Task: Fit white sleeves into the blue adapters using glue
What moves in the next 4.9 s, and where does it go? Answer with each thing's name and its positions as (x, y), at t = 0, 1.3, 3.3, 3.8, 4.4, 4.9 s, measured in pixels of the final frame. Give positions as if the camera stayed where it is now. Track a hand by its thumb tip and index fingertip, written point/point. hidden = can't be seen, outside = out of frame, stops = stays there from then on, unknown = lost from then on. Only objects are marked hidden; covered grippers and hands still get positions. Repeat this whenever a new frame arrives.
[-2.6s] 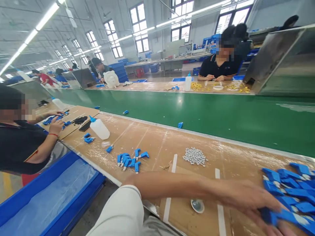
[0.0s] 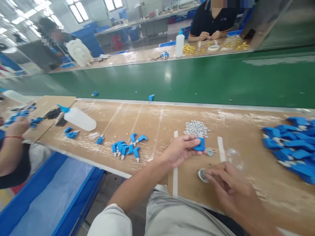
blue adapter with white tip: (199, 145) (204, 164) hidden hidden (214, 144) (214, 151)
thin wooden glue stick: (205, 174) (217, 159) hidden hidden hidden (249, 143)
small white sleeve: hidden hidden hidden hidden (260, 141) (254, 149)
left hand: (200, 140)/(199, 141) (204, 157)/(207, 164) unknown
right hand: (209, 176)/(205, 177) (227, 162)/(224, 161) unknown

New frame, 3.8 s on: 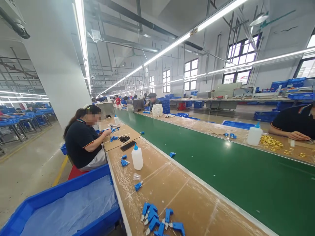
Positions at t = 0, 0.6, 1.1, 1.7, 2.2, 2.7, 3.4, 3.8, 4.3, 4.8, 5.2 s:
blue adapter with white tip: hidden outside outside outside outside outside outside outside outside outside (266, 194)

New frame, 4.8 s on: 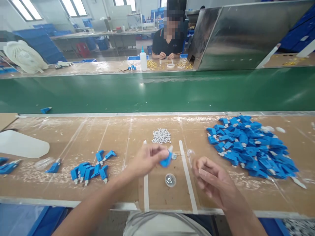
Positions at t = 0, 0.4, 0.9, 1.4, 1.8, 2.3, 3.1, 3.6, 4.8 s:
blue adapter with white tip: (166, 159) (151, 105) (147, 109) stops
blue adapter with white tip: hidden hidden (215, 125) (178, 132) (157, 161) (164, 169) (172, 176) (171, 176) (152, 162)
thin wooden glue stick: hidden hidden hidden (178, 174) (172, 178) (174, 179) (180, 168) (177, 169) hidden
left hand: (171, 147)/(170, 155) (166, 99)/(162, 95) (210, 130)/(216, 130) (180, 131)/(179, 126) (159, 158)/(159, 153) (164, 166)/(167, 164) (172, 172)/(177, 172) (172, 171)/(177, 170) (151, 159)/(153, 158)
right hand: (196, 168)/(198, 172) (222, 181)/(220, 188) (236, 176)/(233, 184) (179, 177)/(178, 176) (173, 176)/(172, 179) (180, 176)/(177, 180) (187, 168)/(184, 167) (184, 171)/(179, 172) (170, 141)/(169, 145)

